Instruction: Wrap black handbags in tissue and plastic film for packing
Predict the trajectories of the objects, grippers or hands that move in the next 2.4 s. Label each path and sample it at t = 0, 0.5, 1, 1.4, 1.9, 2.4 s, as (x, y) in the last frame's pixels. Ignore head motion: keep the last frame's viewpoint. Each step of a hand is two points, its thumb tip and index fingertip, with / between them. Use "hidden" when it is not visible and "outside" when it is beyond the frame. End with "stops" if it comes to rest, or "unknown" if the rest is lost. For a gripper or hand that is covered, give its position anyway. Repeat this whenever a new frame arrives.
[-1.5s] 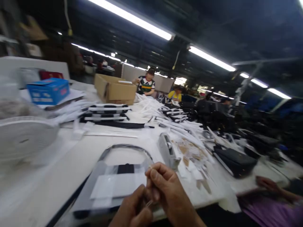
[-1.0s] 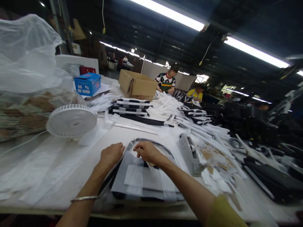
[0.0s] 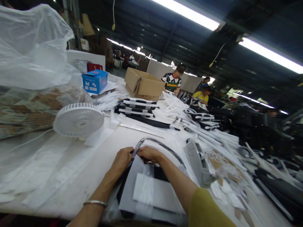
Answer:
left hand: (134, 155)/(136, 156) (130, 153)/(129, 156) (135, 148)/(132, 152) (134, 151)/(133, 150) (133, 151)/(132, 151) (133, 150)/(132, 143)
right hand: (136, 158)/(135, 159) (144, 160)/(140, 155) (140, 149)/(140, 150) (137, 160)/(132, 152) (133, 154)/(136, 151) (134, 148)/(136, 149)

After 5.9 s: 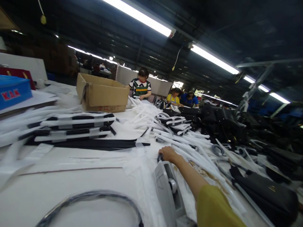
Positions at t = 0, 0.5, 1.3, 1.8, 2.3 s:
coiled strap in plastic film: (161, 158) (179, 149) (157, 177) (114, 192) outside
right hand: (164, 158)/(159, 155) (176, 141)/(178, 140) (161, 183)/(154, 167) (168, 183)/(162, 162) outside/(96, 216)

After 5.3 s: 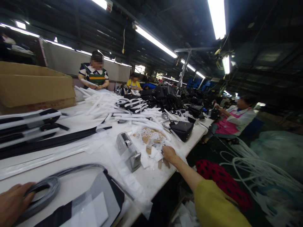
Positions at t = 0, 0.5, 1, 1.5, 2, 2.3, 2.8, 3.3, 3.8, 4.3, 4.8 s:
coiled strap in plastic film: hidden hidden (34, 200) (43, 197) (39, 197) (40, 195) (35, 198) (38, 196) (39, 203) (43, 205) (42, 200)
thin clear tie strip: hidden (168, 150) (159, 149) outside (14, 220) (19, 211) hidden hidden hidden hidden hidden
right hand: (161, 153)/(162, 150) (169, 152)/(171, 151) (159, 152)/(159, 148) (1, 216)/(13, 202) (18, 219)/(31, 213) (21, 213)/(28, 209) (42, 201)/(30, 209) (43, 202)/(31, 211) (40, 192)/(36, 198) (41, 194)/(39, 194) (36, 178)/(45, 176)

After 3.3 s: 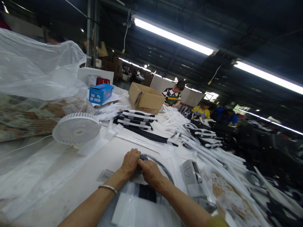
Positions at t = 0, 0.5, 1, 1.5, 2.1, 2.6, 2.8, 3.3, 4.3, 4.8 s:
coiled strap in plastic film: (142, 162) (140, 167) (139, 169) (140, 166) (139, 166) (139, 167) (139, 167) (138, 169) (138, 165) (134, 167)
small white tissue piece: hidden hidden hidden hidden hidden hidden (138, 155) (137, 157) (138, 162) (138, 159)
right hand: (143, 168)/(139, 169) (143, 161)/(140, 162) (141, 161)/(140, 161) (141, 150)/(142, 152) (138, 155)/(136, 155) (139, 161)/(136, 159) (138, 161)/(137, 159) (139, 162)/(136, 161) (139, 156)/(140, 159) (138, 160)/(138, 164)

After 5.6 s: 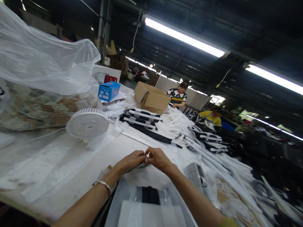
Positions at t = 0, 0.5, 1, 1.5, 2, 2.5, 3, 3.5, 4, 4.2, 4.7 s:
black handbag wrapped in tissue and film: (148, 207) (148, 209) (149, 216) (149, 213) (151, 212) (152, 209) (151, 210) (152, 213) (154, 219) (149, 219) (145, 216)
coiled strap in plastic film: (144, 163) (145, 165) (140, 168) (141, 164) (142, 165) (142, 165) (141, 165) (141, 165) (143, 168) stops
small white tissue piece: (146, 158) (146, 159) (146, 165) stops
piece of clear tape: hidden hidden hidden hidden hidden hidden (213, 203) (221, 212) (216, 212) (163, 183) (147, 166)
left hand: (146, 159)/(145, 162) (144, 164)/(146, 158) (146, 164)/(145, 158) (147, 164)/(145, 158) (149, 164)/(146, 159) (148, 163)/(145, 159) (148, 163)/(145, 158) (148, 162)/(145, 159) (147, 166)/(146, 160) stops
right hand: (147, 162)/(145, 156) (149, 168)/(147, 158) (172, 166)/(169, 151) (220, 204)/(216, 209) (218, 194)/(218, 197) (216, 188)/(217, 191) (214, 199)/(213, 204) (228, 218)/(223, 218) (217, 217)/(214, 222) (164, 187)/(163, 188) (147, 167)/(147, 168)

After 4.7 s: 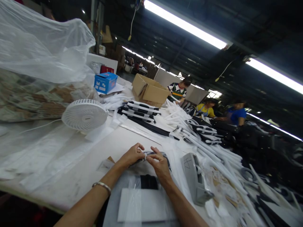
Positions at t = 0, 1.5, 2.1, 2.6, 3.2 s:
black handbag wrapped in tissue and film: (144, 200) (146, 201) (149, 200) (148, 197) (152, 198)
left hand: (145, 156)/(143, 150) (144, 160)/(145, 149) (144, 159)/(144, 148) (141, 152)/(139, 143) (133, 164)/(132, 152)
right hand: (146, 157)/(146, 158) (148, 155)/(145, 154) (147, 160)/(142, 157) (145, 158)/(145, 153) (170, 189)/(167, 166)

